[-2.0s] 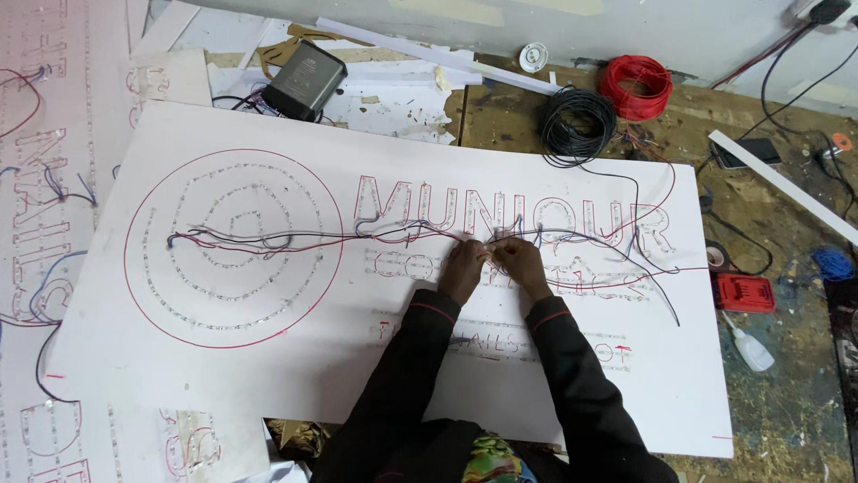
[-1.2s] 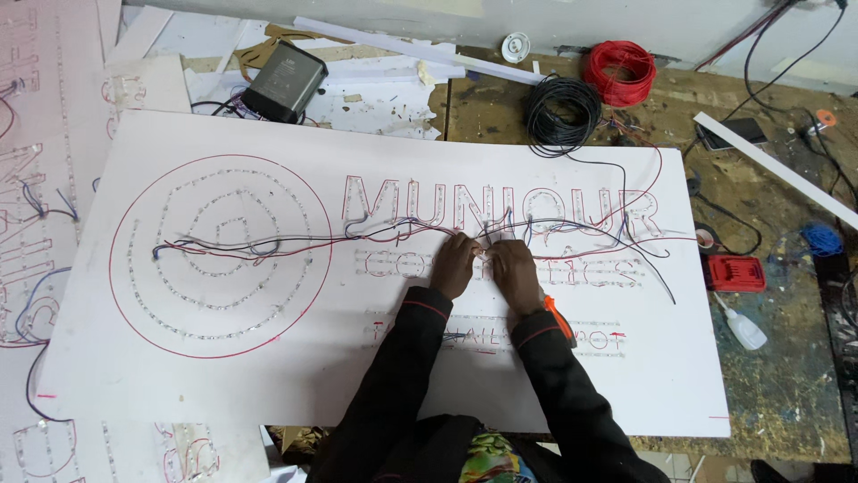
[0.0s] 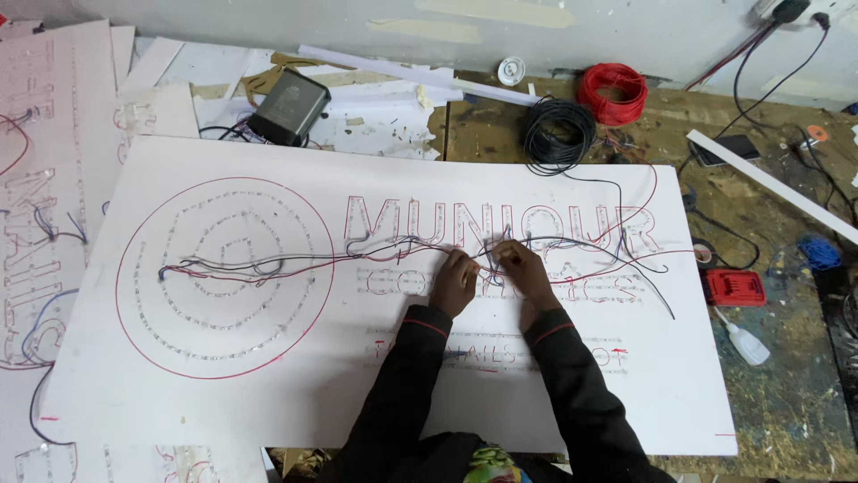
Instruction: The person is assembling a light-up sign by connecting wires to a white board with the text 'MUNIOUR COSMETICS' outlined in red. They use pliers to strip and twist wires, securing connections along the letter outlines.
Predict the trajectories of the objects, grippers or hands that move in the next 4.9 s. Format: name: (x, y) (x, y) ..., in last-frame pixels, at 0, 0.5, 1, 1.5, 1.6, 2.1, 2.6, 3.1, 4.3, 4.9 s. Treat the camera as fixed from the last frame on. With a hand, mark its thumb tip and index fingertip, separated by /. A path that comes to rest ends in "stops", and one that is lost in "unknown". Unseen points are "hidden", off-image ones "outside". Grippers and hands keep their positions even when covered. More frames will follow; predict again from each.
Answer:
long black wire: (437, 247) (438, 248) (437, 252) (444, 245) (443, 249) (446, 248) (437, 280) (429, 304) (456, 336) (456, 336)
long red wire: (456, 252) (467, 263) (469, 263) (473, 259) (470, 261) (462, 254) (462, 254) (462, 254) (468, 252) (459, 253)
left hand: (478, 267)/(476, 267) (458, 246)/(465, 239) (462, 258)/(462, 260) (463, 254)/(471, 253) (451, 246)/(464, 239) (454, 262)/(451, 246) (426, 263)/(437, 264) (386, 257)/(396, 264) (482, 277)/(476, 265) (481, 278)/(478, 271)
right hand: (494, 255)/(491, 247) (482, 264)/(487, 263) (491, 258)/(492, 259) (498, 250)/(496, 250) (499, 255)/(497, 243) (488, 265)/(486, 258) (494, 260)/(494, 256) (441, 306)/(443, 306) (483, 256)/(492, 258) (499, 234)/(499, 246)

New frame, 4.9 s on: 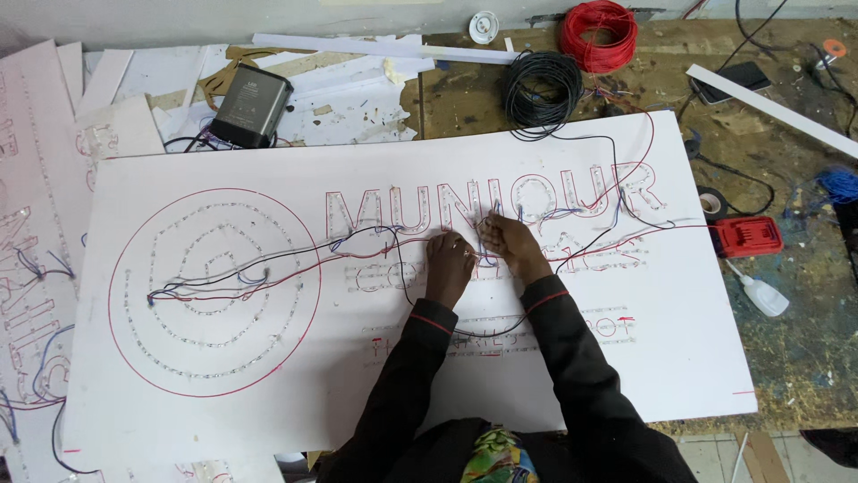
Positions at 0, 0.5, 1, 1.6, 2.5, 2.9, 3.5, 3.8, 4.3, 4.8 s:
long red wire: (448, 237) (459, 235) (464, 246) (464, 239) (475, 245) stops
left hand: (475, 259)/(471, 253) (474, 246)/(484, 227) (467, 254)/(465, 247) (470, 245)/(475, 241) (477, 236)/(475, 234) (477, 233)/(475, 231) (466, 243)/(474, 236) (470, 244)/(471, 249) (463, 243)/(471, 247) (477, 238)/(472, 248)
right hand: (488, 212)/(489, 225) (490, 242)/(485, 254) (479, 248)/(472, 260) (476, 248)/(468, 263) (473, 255)/(467, 259) (475, 250)/(470, 257) (469, 254)/(465, 253) (471, 255)/(468, 254) (471, 251)/(470, 253) (480, 256)/(482, 259)

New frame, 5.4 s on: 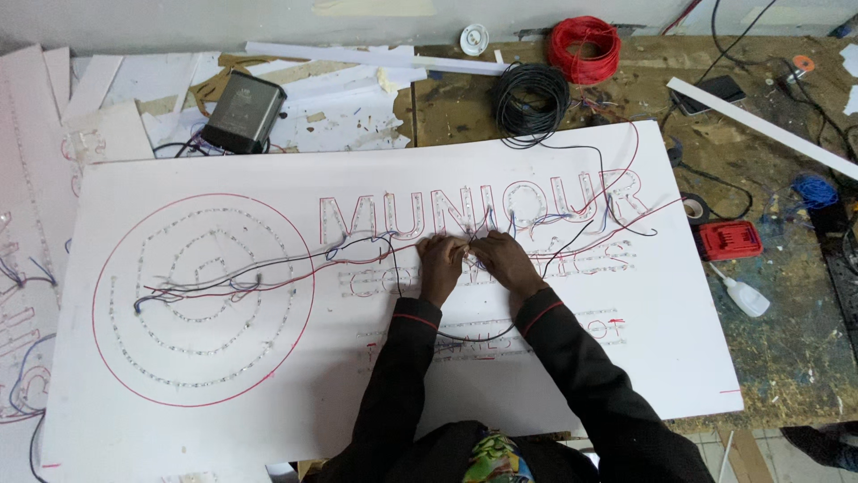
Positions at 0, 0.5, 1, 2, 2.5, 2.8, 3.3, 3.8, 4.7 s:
orange-handled pliers: (538, 302) (538, 302) (538, 302) (538, 302) (538, 302) (538, 302) (538, 302) (538, 302) (516, 331)
long red wire: (464, 241) (460, 251) (463, 252) (467, 249) (469, 247) (467, 247) (469, 241) (470, 246) (482, 245)
left hand: (468, 247)/(467, 245) (471, 251)/(470, 246) (470, 246)/(469, 246) (472, 244)/(471, 244) (467, 243)/(468, 244) (464, 240)/(468, 243) (470, 243)/(471, 240) (473, 235)/(482, 233) (485, 251)/(481, 250)
right hand: (467, 250)/(465, 251) (481, 250)/(477, 255) (485, 248)/(483, 258) (479, 256)/(472, 262) (477, 255)/(473, 264) (473, 252)/(472, 259) (475, 233)/(477, 239) (543, 214)/(538, 222) (512, 350)/(497, 332)

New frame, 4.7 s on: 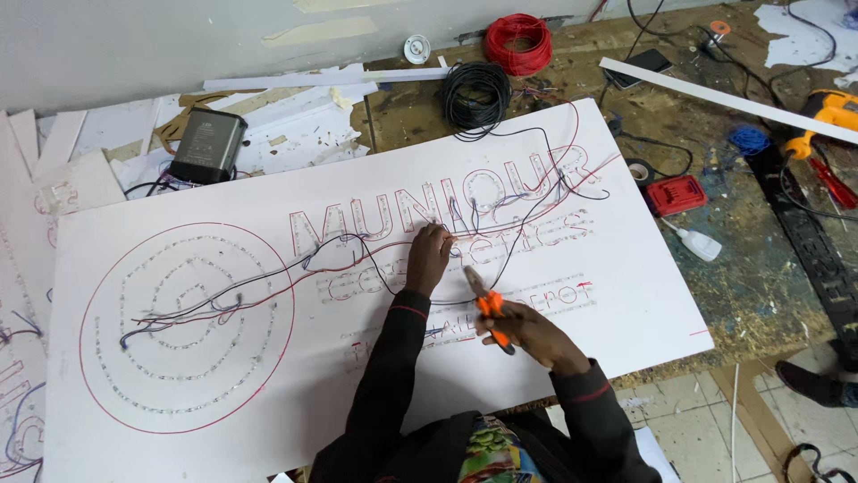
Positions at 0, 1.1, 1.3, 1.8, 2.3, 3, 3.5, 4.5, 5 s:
orange-handled pliers: (489, 305) (465, 262) (463, 259) (499, 271) (479, 268) (471, 265) (463, 260) (462, 268) (470, 252)
left hand: (455, 239)/(452, 239) (448, 240)/(449, 220) (449, 241)/(450, 222) (432, 241)/(436, 240) (446, 242)/(453, 244) (452, 252)/(450, 239) (447, 241)/(446, 235) (451, 253)/(450, 263) (451, 239)/(452, 247)
right hand: (488, 323)/(473, 311) (452, 260)/(457, 258) (453, 260)/(455, 258) (489, 271)/(487, 280) (470, 277)/(472, 285) (461, 273)/(477, 281) (457, 273)/(468, 276) (453, 276)/(463, 281) (464, 270)/(480, 270)

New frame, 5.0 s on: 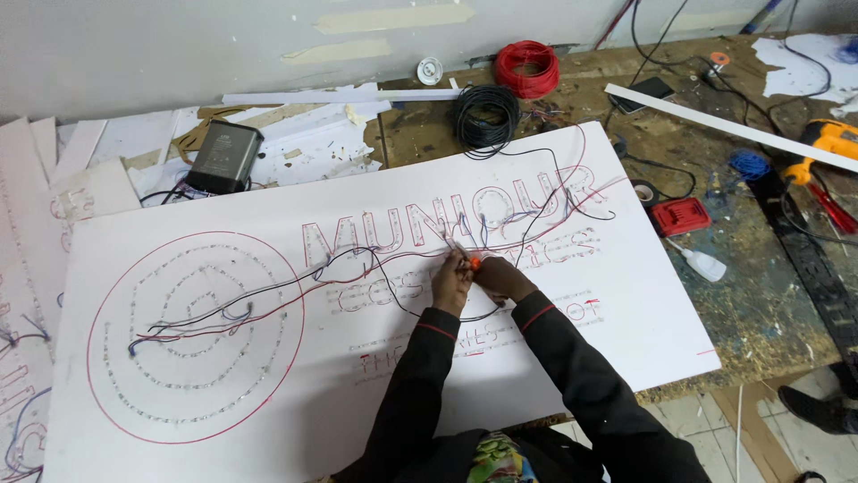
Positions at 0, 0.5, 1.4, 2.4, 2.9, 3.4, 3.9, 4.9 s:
orange-handled pliers: (475, 264) (471, 266) (473, 268) (465, 252) (508, 295) (520, 312) stops
long red wire: (453, 251) (451, 259) (450, 261) (443, 260) (455, 265) (451, 272) (457, 259) (462, 260)
left hand: (458, 249)/(458, 257) (448, 258)/(452, 258) (443, 262)/(444, 257) (438, 254)/(439, 250) (449, 267)/(454, 261) (425, 224)/(433, 235) (461, 250)/(460, 247) (464, 250)/(462, 250)
right hand: (468, 281)/(484, 283) (472, 273)/(479, 271) (473, 286)/(484, 280) (473, 257)/(476, 261) (489, 292)/(506, 288) (471, 273)/(463, 270) (470, 263)/(462, 263) (469, 264)/(465, 268)

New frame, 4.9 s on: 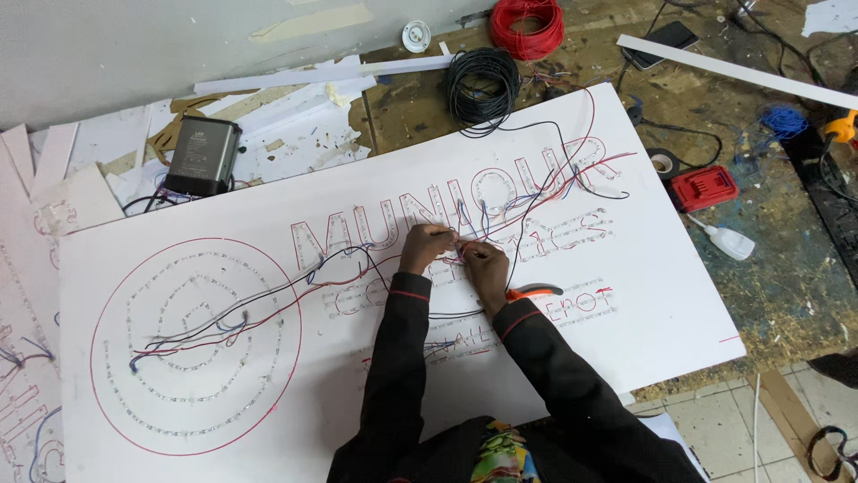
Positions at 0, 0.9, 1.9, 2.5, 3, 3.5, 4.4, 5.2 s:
right hand: (464, 247)/(460, 251) (466, 250)/(464, 251) (465, 238)/(465, 237) (470, 234)/(471, 236) (470, 236)/(470, 236) (469, 231)/(472, 234) (471, 233)/(472, 232) (468, 243)/(466, 242)

